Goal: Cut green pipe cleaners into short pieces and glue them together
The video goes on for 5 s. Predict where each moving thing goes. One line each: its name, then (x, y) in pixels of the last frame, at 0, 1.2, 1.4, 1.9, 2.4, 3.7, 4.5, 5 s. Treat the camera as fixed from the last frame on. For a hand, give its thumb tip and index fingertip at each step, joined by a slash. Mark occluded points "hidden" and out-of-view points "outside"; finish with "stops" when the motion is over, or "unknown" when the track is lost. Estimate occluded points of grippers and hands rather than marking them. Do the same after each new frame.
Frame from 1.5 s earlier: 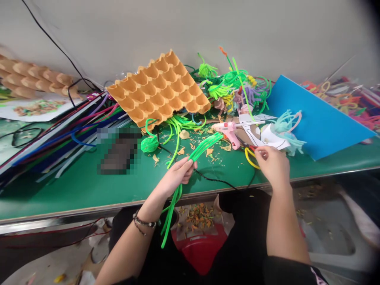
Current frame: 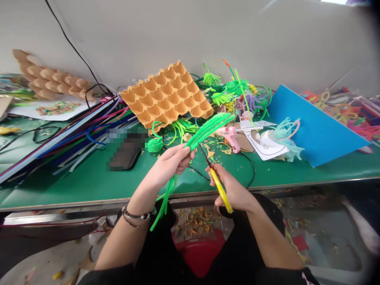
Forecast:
red and yellow handled scissors: (212, 170) (206, 170) (206, 169) (204, 169) (204, 169) (228, 151) (231, 155) (206, 166)
bunch of green pipe cleaners: (187, 148) (189, 157) (189, 156) (189, 161) (188, 163) (184, 188) (187, 130) (205, 148)
left hand: (193, 147)/(192, 158) (196, 155)/(195, 165) (196, 153)/(193, 163) (199, 158)/(192, 167) (199, 157)/(192, 166) (209, 160)/(214, 156) (183, 143)/(181, 154) (192, 156)/(192, 167)
right hand: (211, 206)/(206, 169) (206, 173)/(207, 184) (208, 178)/(206, 184) (206, 179)/(207, 185) (204, 170)/(210, 189) (208, 160)/(220, 160) (233, 174)/(223, 162) (208, 191)/(203, 177)

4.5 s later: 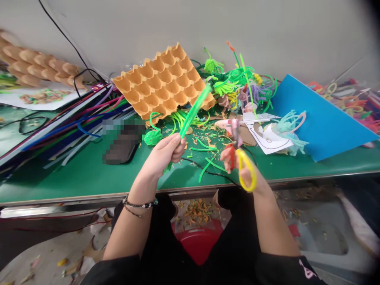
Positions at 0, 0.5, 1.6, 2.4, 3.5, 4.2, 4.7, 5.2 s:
red and yellow handled scissors: (237, 149) (210, 161) (206, 158) hidden (258, 138) (258, 138) (254, 136) (330, 146)
bunch of green pipe cleaners: (188, 121) (207, 141) (196, 149) (206, 156) (205, 150) (193, 140) stops
short green pipe cleaner: hidden hidden hidden hidden hidden (187, 148) (200, 142) (195, 147)
left hand: (184, 135)/(182, 147) (194, 149)/(194, 161) (195, 148)/(194, 154) (210, 167)/(202, 163) (198, 135)/(189, 136) (191, 127)/(188, 141) (198, 140)/(199, 146) (200, 139)/(197, 144)
right hand: (239, 169)/(226, 156) (212, 186)/(205, 171) (207, 153)/(211, 173) unknown

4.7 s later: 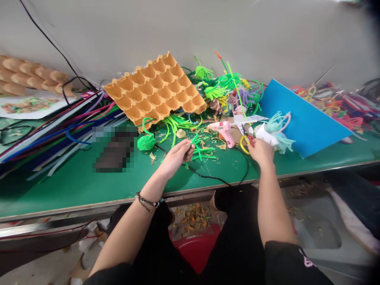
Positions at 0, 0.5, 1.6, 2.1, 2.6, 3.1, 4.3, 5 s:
red and yellow handled scissors: (245, 137) (308, 142) (199, 157) (197, 158) (198, 160) (197, 162) (198, 163) (198, 165)
left hand: (190, 143)/(192, 149) (191, 142)/(190, 146) (199, 148)/(194, 162) (198, 149)/(192, 162) (196, 147)/(190, 162) (196, 148)/(191, 163) (195, 149)/(189, 166) (197, 152)/(190, 167)
right hand: (247, 145)/(250, 146) (279, 141)/(284, 137) (200, 182)/(195, 165) (199, 185)/(196, 168) (200, 176)/(202, 175) (203, 189)/(194, 170) (202, 190)/(198, 173) (203, 196)/(201, 174)

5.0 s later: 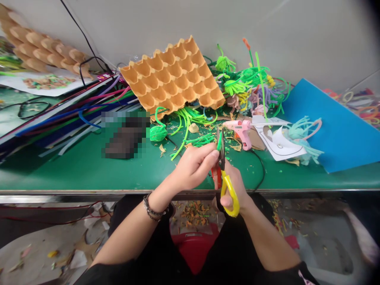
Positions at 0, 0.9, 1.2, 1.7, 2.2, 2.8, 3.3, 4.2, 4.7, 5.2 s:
left hand: (219, 152)/(208, 168) (221, 154)/(211, 173) (221, 154)/(211, 172) (220, 155)/(210, 171) (220, 155)/(210, 172) (222, 158)/(211, 172) (220, 156)/(210, 173) (219, 159)/(209, 175) stops
right hand: (222, 207)/(216, 177) (229, 209)/(219, 182) (224, 209)/(213, 177) (225, 207)/(219, 182) (222, 195)/(220, 185) (226, 205)/(219, 182) (220, 191)/(222, 185) (222, 201)/(216, 180) (223, 202)/(221, 184) (224, 194)/(220, 177)

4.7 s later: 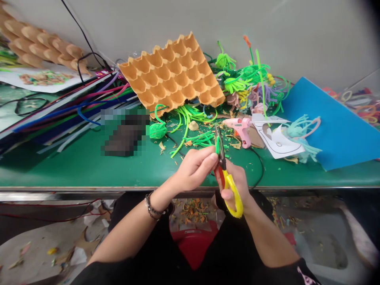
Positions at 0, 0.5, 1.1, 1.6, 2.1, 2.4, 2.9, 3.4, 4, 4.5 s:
red and yellow handled scissors: (224, 169) (228, 164) (225, 167) (225, 168) (244, 151) (248, 146) (244, 150) (229, 157) (219, 166) (220, 169)
short green pipe cleaner: (217, 150) (217, 149) (217, 152) (217, 153) (216, 153) (223, 155) (223, 163) (212, 159) (214, 170) (212, 176)
left hand: (218, 155)/(208, 172) (218, 154)/(210, 172) (217, 157)/(206, 173) (218, 159)/(206, 174) (216, 157)/(212, 173) (224, 159)/(224, 172) (228, 161)/(227, 172) (214, 147)/(212, 156) (216, 154)/(209, 166) (215, 155)/(206, 169)
right hand: (223, 197)/(221, 180) (224, 189)/(220, 173) (227, 198)/(219, 176) (226, 194)/(220, 178) (229, 161)/(229, 165) (228, 156)/(228, 155) (226, 156)/(231, 165) (223, 173)/(215, 160) (211, 191)/(206, 166) (216, 195)/(213, 175)

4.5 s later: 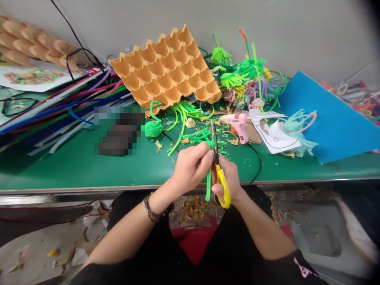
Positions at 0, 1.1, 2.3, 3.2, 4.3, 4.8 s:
right hand: (213, 191)/(210, 171) (212, 197)/(209, 169) (214, 199)/(214, 174) (221, 206)/(212, 171) (219, 196)/(212, 166) (217, 197)/(220, 172)

